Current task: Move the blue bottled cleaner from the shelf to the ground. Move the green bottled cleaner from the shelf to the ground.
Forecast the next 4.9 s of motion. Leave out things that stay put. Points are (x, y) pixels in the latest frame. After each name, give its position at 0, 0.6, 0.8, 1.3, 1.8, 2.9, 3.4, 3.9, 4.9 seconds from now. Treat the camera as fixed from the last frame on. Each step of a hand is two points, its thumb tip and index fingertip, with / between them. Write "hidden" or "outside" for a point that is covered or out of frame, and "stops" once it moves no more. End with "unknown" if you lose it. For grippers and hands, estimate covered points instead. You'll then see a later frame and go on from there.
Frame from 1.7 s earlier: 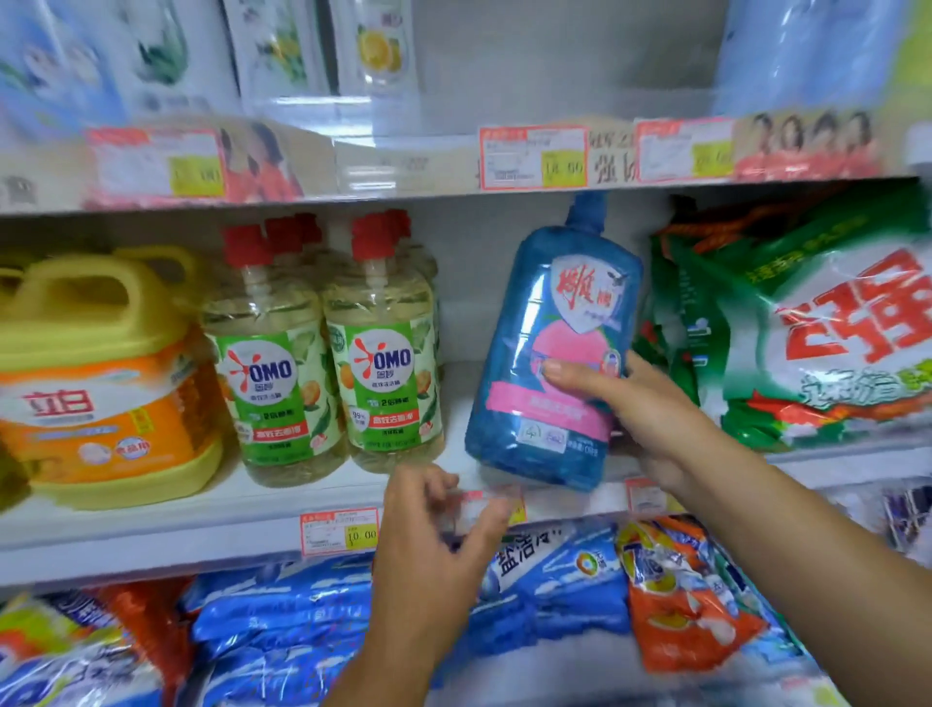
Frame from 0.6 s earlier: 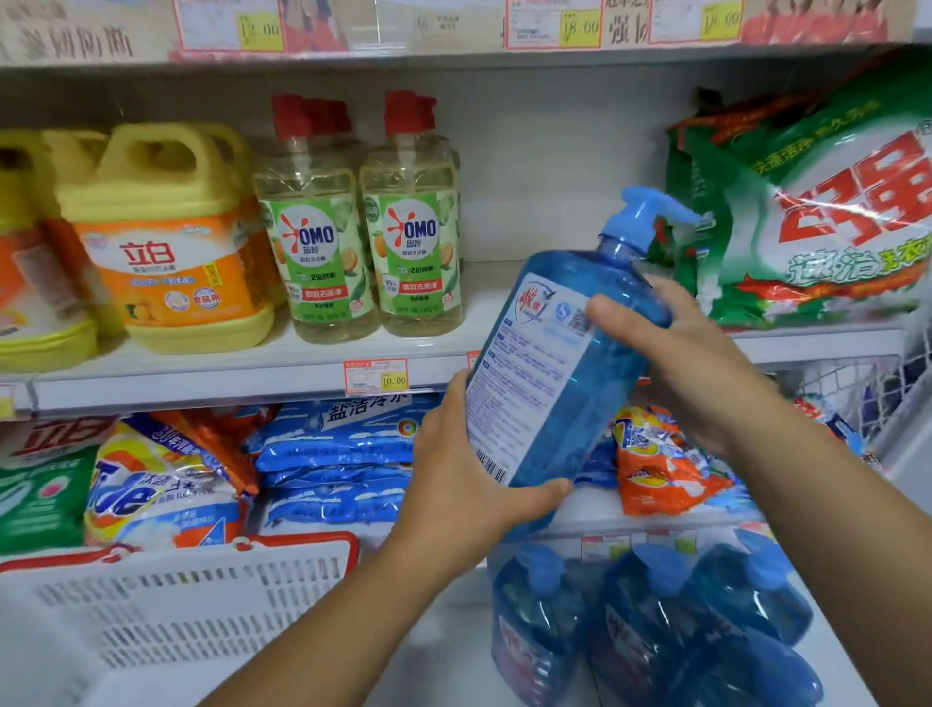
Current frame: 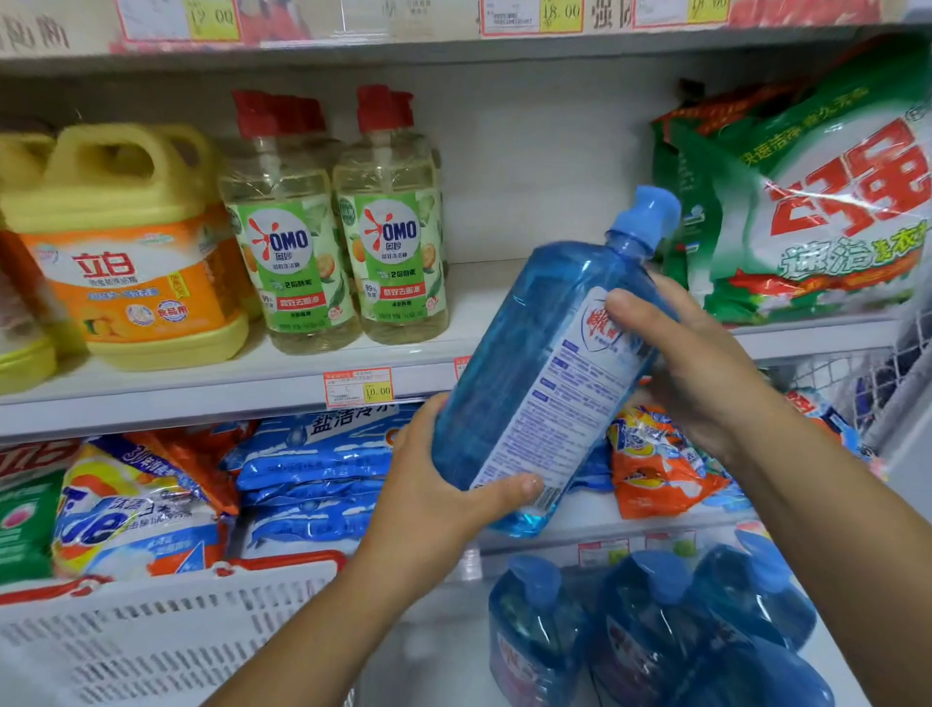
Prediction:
blue pump bottle of cleaner: (553, 379) (550, 385) (537, 398) (554, 424) (604, 605) outside stops
green OMO bottle with red pump: (392, 233) (392, 233) (392, 233) (392, 233) (392, 233) (392, 233) (392, 233) (409, 218) (513, 417)
left hand: (546, 487)/(484, 390) (540, 511)/(480, 386) (518, 531)/(497, 404) (514, 522)/(501, 445) outside/(570, 619) (409, 607)/(416, 555) (337, 371)/(323, 325) (370, 359)/(328, 292) (518, 533)/(473, 425)
right hand: (598, 308)/(594, 274) (569, 333)/(584, 281) (571, 358)/(565, 288) (614, 349)/(590, 317) (612, 610)/(590, 488) (565, 509)/(571, 475) (371, 261)/(443, 186) (360, 191)/(402, 185) (513, 370)/(528, 301)

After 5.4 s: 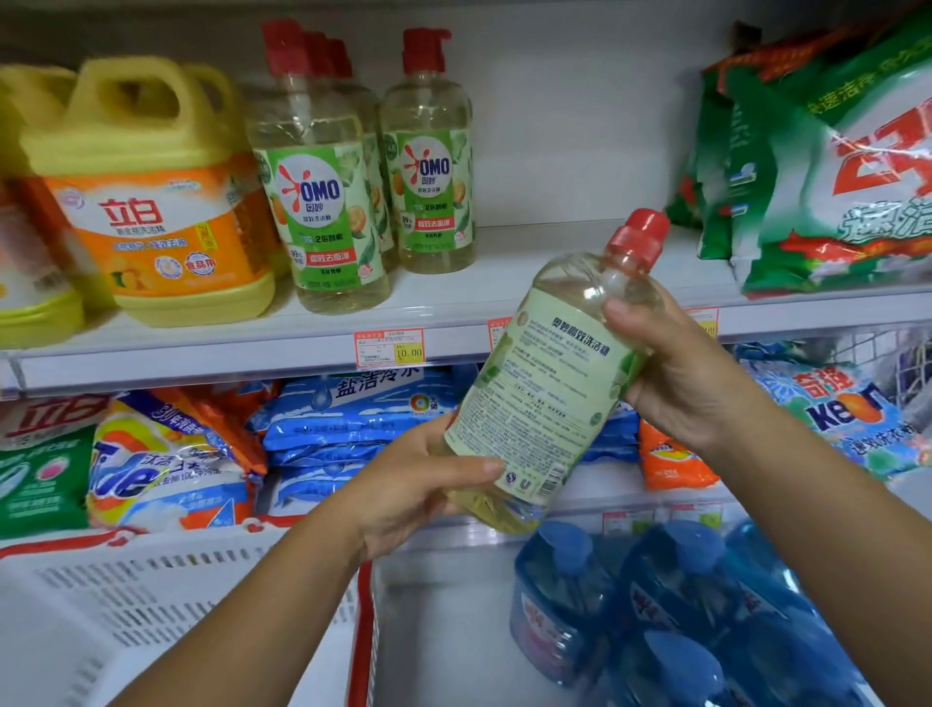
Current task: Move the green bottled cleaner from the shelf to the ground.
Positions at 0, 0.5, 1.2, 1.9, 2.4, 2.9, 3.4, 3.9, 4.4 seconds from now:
green OMO bottle with red pump: (550, 386) (574, 356) (559, 398) (537, 448) (463, 603) (447, 629) (450, 628) stops
green OMO bottle with red pump: (317, 189) (317, 189) (317, 189) (317, 189) (317, 189) (317, 189) (317, 189) (311, 186) (372, 340)
left hand: (507, 482)/(515, 429) (511, 465)/(493, 358) (511, 493)/(516, 451) (490, 562)/(494, 483) (367, 608)/(371, 537) (373, 597)/(376, 525) (328, 368)/(289, 310) (309, 363)/(258, 295) (409, 453)/(404, 383)
right hand: (588, 311)/(578, 274) (636, 287)/(614, 251) (618, 329)/(584, 286) (531, 429)/(530, 340) (425, 624)/(451, 548) (411, 674)/(443, 573) (321, 242)/(388, 165) (295, 205)/(352, 171) (362, 382)/(404, 292)

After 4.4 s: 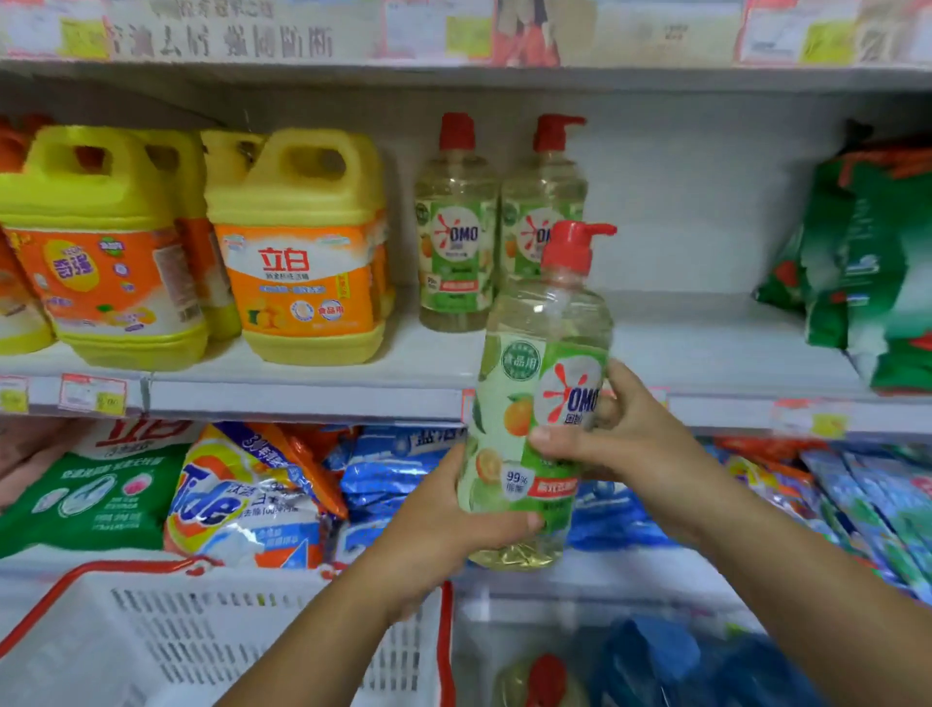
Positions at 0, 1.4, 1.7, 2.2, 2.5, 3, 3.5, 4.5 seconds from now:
green OMO bottle with red pump: (536, 415) (731, 492) (730, 499) (732, 511) outside outside outside outside
green OMO bottle with red pump: (542, 211) (542, 211) (542, 211) (542, 211) (542, 211) (542, 211) (542, 211) (543, 247)
left hand: (546, 534)/(526, 452) (672, 594)/(608, 475) (643, 609)/(608, 497) (641, 627)/(586, 465) outside/(492, 604) outside/(465, 654) (502, 647)/(488, 569) (484, 408)/(465, 371)
right hand: (518, 456)/(543, 363) (729, 397)/(700, 375) (805, 438)/(705, 346) (756, 459)/(701, 417) (729, 671)/(659, 561) outside outside/(591, 697) (498, 286)/(559, 262)

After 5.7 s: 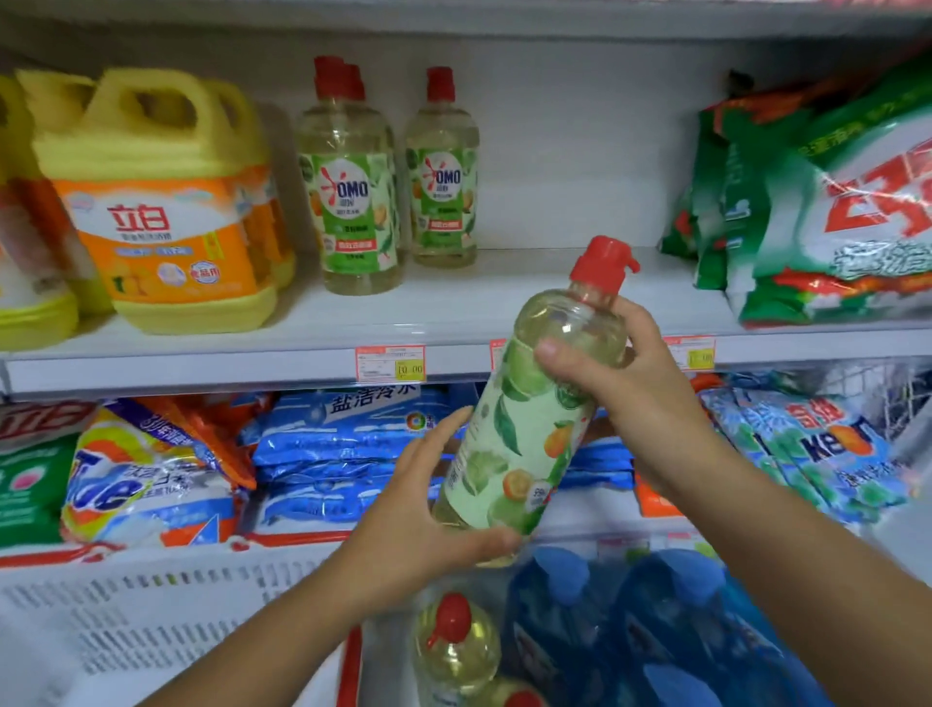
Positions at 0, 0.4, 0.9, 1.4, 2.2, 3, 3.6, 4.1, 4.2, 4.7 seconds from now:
green OMO bottle with red pump: (536, 415) (550, 405) (541, 385) (528, 422) (504, 488) outside outside outside stops
left hand: (525, 548)/(479, 405) (547, 539)/(476, 390) (525, 511)/(465, 412) (494, 540)/(499, 426) (443, 591)/(453, 498) (368, 638)/(381, 605) (317, 655)/(340, 614) (354, 439)/(350, 394) (358, 397)/(347, 348) (373, 355)/(355, 327)
right hand: (535, 346)/(574, 294) (570, 323)/(579, 305) (603, 299)/(583, 288) (583, 351)/(558, 305) (506, 458)/(509, 388) outside/(381, 703) outside/(384, 697) (422, 636)/(397, 594) (442, 475)/(417, 461) (329, 226)/(375, 180)

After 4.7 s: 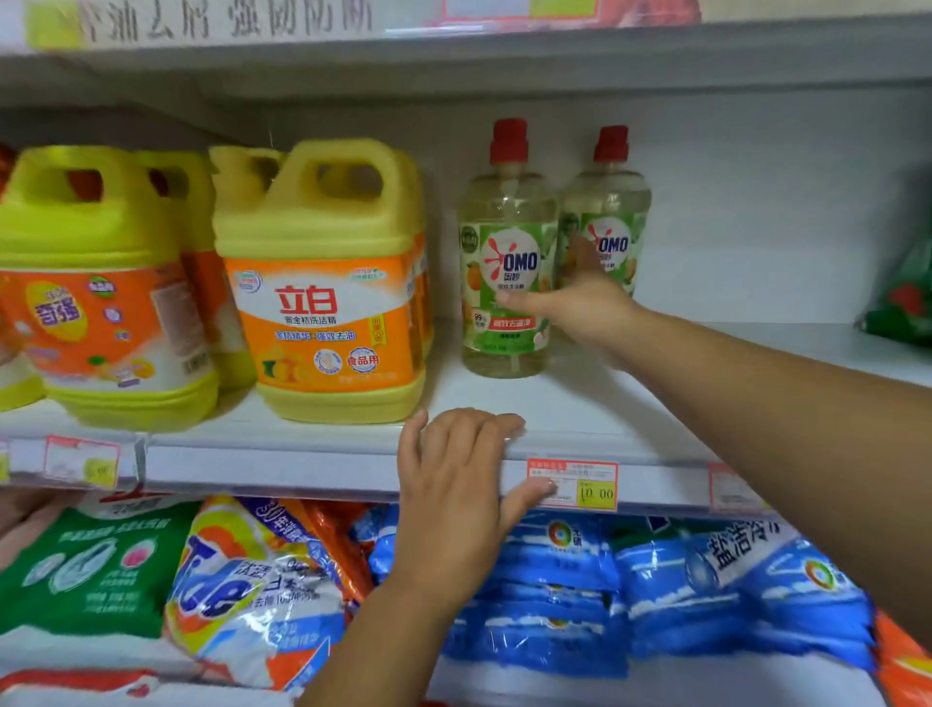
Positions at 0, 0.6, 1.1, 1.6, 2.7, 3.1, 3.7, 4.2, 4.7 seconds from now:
green OMO bottle with red pump: (507, 270) (588, 277) (703, 413) (872, 596) (897, 672) (871, 652) hidden hidden outside
left hand: (551, 471)/(519, 426) (557, 469)/(509, 388) (733, 652)/(657, 498) outside/(745, 584) outside/(776, 662) outside/(709, 577) unknown
right hand: (492, 303)/(538, 249) (568, 286)/(610, 243) (738, 466)/(701, 389) outside/(886, 421) outside outside/(926, 557) unknown

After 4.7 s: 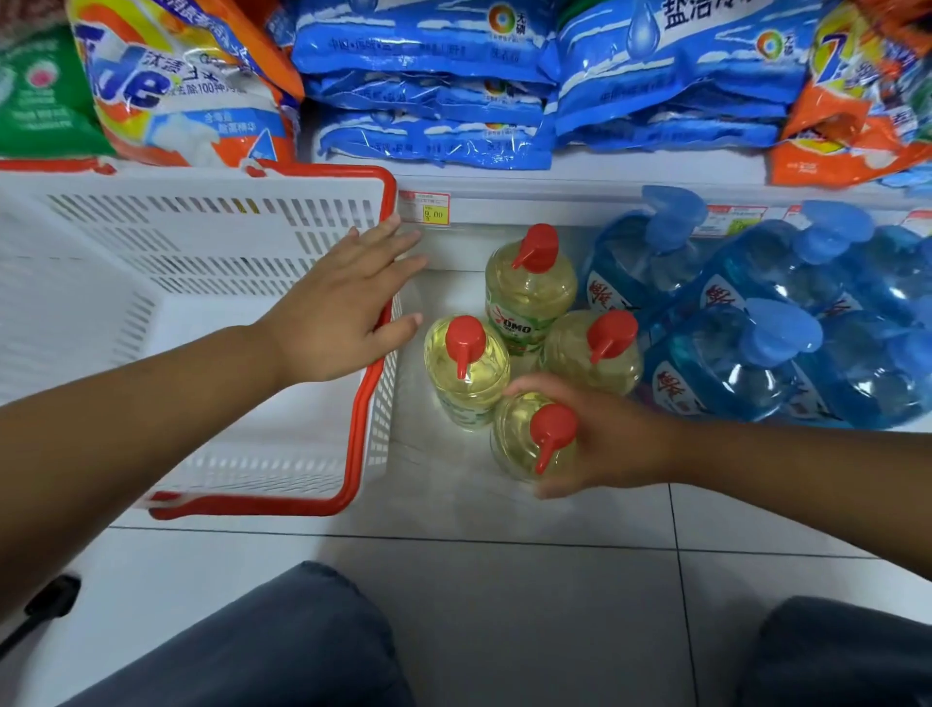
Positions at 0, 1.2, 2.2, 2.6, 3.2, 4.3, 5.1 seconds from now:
left hand: (419, 314)/(422, 254) outside outside outside outside outside outside
right hand: (534, 495)/(503, 394) outside unknown

